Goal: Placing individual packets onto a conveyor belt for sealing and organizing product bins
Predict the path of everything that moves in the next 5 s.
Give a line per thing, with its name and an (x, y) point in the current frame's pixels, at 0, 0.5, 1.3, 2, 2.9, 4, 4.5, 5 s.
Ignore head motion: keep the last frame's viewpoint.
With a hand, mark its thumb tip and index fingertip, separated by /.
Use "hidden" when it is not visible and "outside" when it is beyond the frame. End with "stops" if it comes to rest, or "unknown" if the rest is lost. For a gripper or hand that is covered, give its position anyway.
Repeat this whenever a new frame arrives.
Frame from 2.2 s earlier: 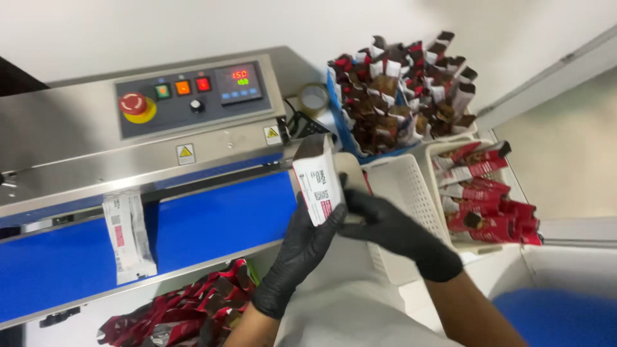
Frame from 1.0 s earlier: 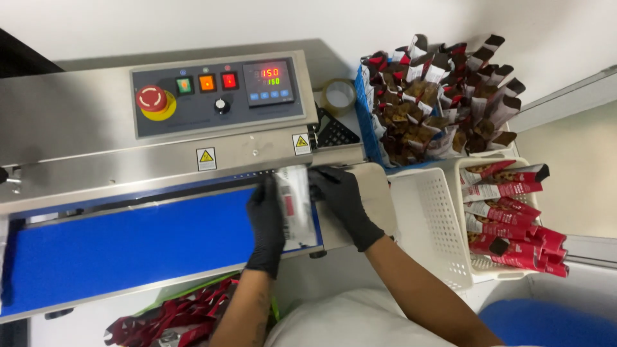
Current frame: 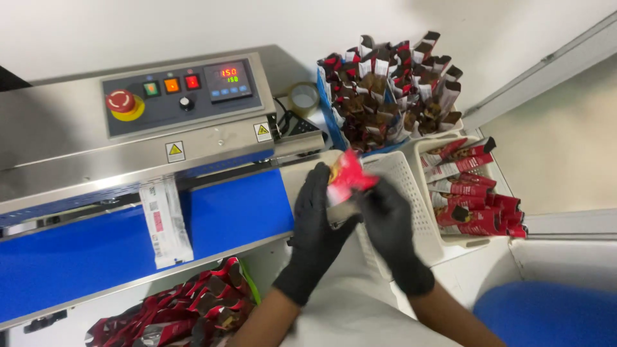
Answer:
red and white snack packet: (347, 178) (296, 191) (281, 181) (216, 203) (216, 203) (216, 203) hidden hidden
red and white snack packet: hidden hidden hidden hidden (300, 173) (259, 161) (223, 183) (223, 183)
left hand: (362, 219)/(328, 170) (303, 180)/(292, 173) (269, 159)/(271, 169) (180, 227)/(179, 218) (329, 192)/(323, 185) (262, 158)/(264, 163) (176, 231)/(170, 223) (186, 228)/(188, 221)
right hand: (355, 193)/(360, 180) (299, 230)/(297, 219) (288, 158)/(292, 155) (363, 195)/(370, 184) (317, 214)/(312, 188) (284, 158)/(287, 154) (366, 174)/(362, 165) (476, 248)/(482, 241)

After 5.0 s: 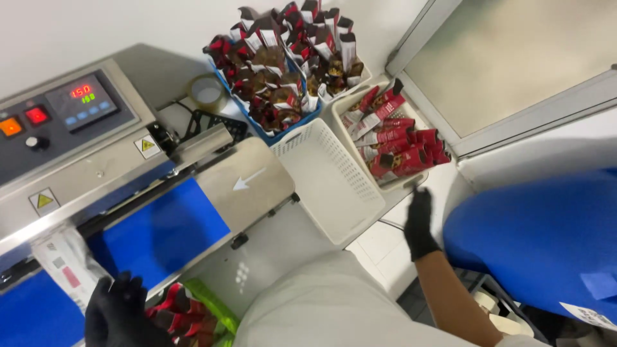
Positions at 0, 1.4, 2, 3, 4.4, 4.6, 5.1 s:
green plastic basket of packets: (191, 316) outside outside (389, 206) (345, 198) (357, 216) (353, 260)
left hand: (100, 295)/(104, 283) outside outside (350, 122)/(328, 141) (293, 242)/(294, 232) (290, 248)/(282, 239) (306, 278)/(289, 269)
right hand: (416, 194)/(419, 185) (223, 309)/(216, 294) (231, 321)/(222, 313) (374, 250)/(364, 242) (363, 236)/(363, 230) (380, 242)/(379, 237) (390, 237)/(384, 229)

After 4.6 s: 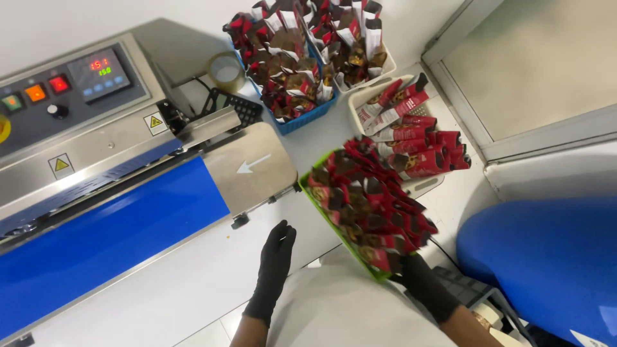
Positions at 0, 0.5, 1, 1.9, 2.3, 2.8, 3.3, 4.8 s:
green plastic basket of packets: (364, 209) (349, 247) (352, 215) (342, 175) (346, 166) stops
empty white perforated basket: hidden hidden hidden (314, 193) (308, 179) stops
red and white snack packet: hidden hidden hidden hidden (314, 104) (203, 207) (175, 210) (91, 224)
left hand: (292, 231)/(287, 221) (305, 261)/(291, 249) (359, 254)/(359, 250) (314, 217)/(324, 225) (323, 230)/(325, 217) (259, 195)/(250, 188) (206, 185)/(207, 188) (212, 190)/(207, 172)
right hand: (385, 238)/(386, 233) (396, 235)/(392, 225) (383, 169)/(379, 150) (343, 107)/(364, 91) (333, 107)/(339, 112) (263, 180)/(257, 168) (229, 221)/(228, 208) (326, 128)/(332, 125)

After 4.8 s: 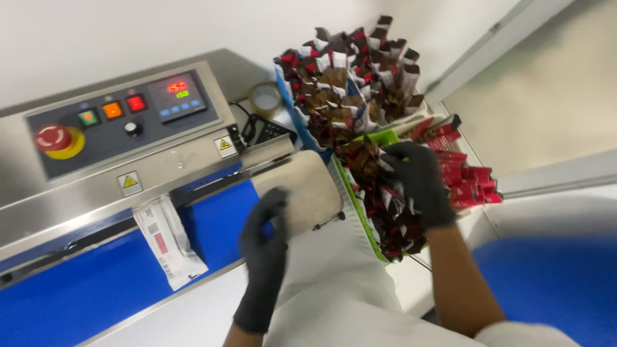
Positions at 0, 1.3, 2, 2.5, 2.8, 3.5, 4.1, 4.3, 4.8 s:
red and white snack packet: (389, 162) (245, 185) (175, 233) (175, 233) (175, 233) (175, 233) hidden hidden hidden
red and white snack packet: hidden hidden hidden (309, 190) (220, 219) (229, 172) (179, 197) stops
left hand: (283, 211)/(280, 193) (236, 173)/(243, 181) (221, 217)/(218, 205) (284, 207)/(272, 187) (312, 206)/(293, 191) (257, 173)/(259, 183) (176, 218)/(170, 209) (217, 217)/(209, 208) (319, 199)/(307, 190)
right hand: (379, 156)/(382, 154) (256, 172)/(261, 168) (352, 156)/(353, 150) (344, 168)/(341, 161) (306, 221)/(298, 171) (271, 164)/(277, 166) (316, 151)/(315, 137) (347, 153)/(347, 150) (332, 177)/(320, 160)

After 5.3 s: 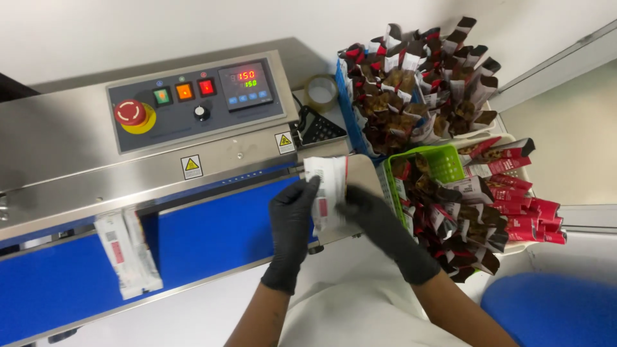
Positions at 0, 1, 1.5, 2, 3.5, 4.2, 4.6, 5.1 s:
red and white snack packet: (328, 196) (263, 212) (263, 212) (263, 212) hidden hidden hidden hidden
red and white snack packet: hidden hidden (397, 237) (328, 199) (116, 235) stops
red and white snack packet: hidden hidden hidden hidden (457, 285) (315, 181) (281, 197) (56, 288)
left hand: (325, 179)/(318, 185) (232, 208)/(224, 198) (383, 230)/(378, 191) (331, 181)/(325, 183) (384, 209)/(376, 178) (307, 166)/(307, 173) (248, 183)/(252, 188) (319, 218)/(316, 200)
right hand: (331, 208)/(332, 194) (390, 162)/(394, 153) (410, 209)/(403, 193) (325, 216)/(326, 198) (400, 199)/(394, 186) (323, 169)/(326, 169) (311, 169)/(311, 163) (413, 192)/(409, 184)

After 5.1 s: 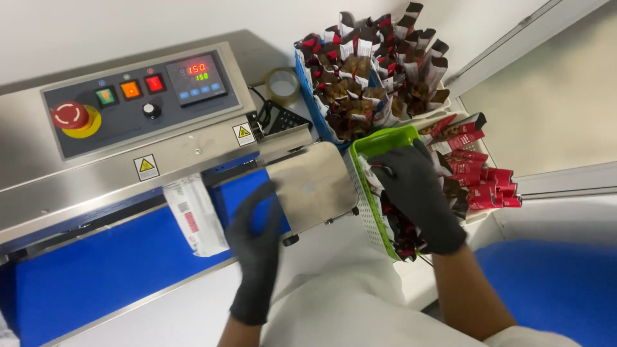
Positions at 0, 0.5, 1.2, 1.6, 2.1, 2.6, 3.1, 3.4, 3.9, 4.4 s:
red and white snack packet: (378, 173) (299, 189) (270, 202) (279, 196) (285, 182) (235, 203) (183, 231) stops
red and white snack packet: hidden hidden hidden hidden hidden hidden (363, 178) (292, 202) (283, 204) (293, 192)
left hand: (279, 204)/(274, 187) (302, 172)/(298, 174) (286, 174)/(277, 176) (284, 179)/(279, 182) (267, 161)/(275, 168) (199, 193)/(194, 189) (333, 225)/(303, 186) (323, 217)/(310, 211) (291, 184)/(284, 188) (282, 171)/(289, 178)
right hand: (370, 170)/(366, 164) (311, 187)/(311, 173) (276, 225)/(280, 225) (279, 196)/(288, 185) (290, 154)/(292, 156) (291, 160)/(291, 151) (370, 182)/(370, 174) (328, 219)/(325, 172) (290, 247)/(287, 220) (297, 165)/(299, 164)

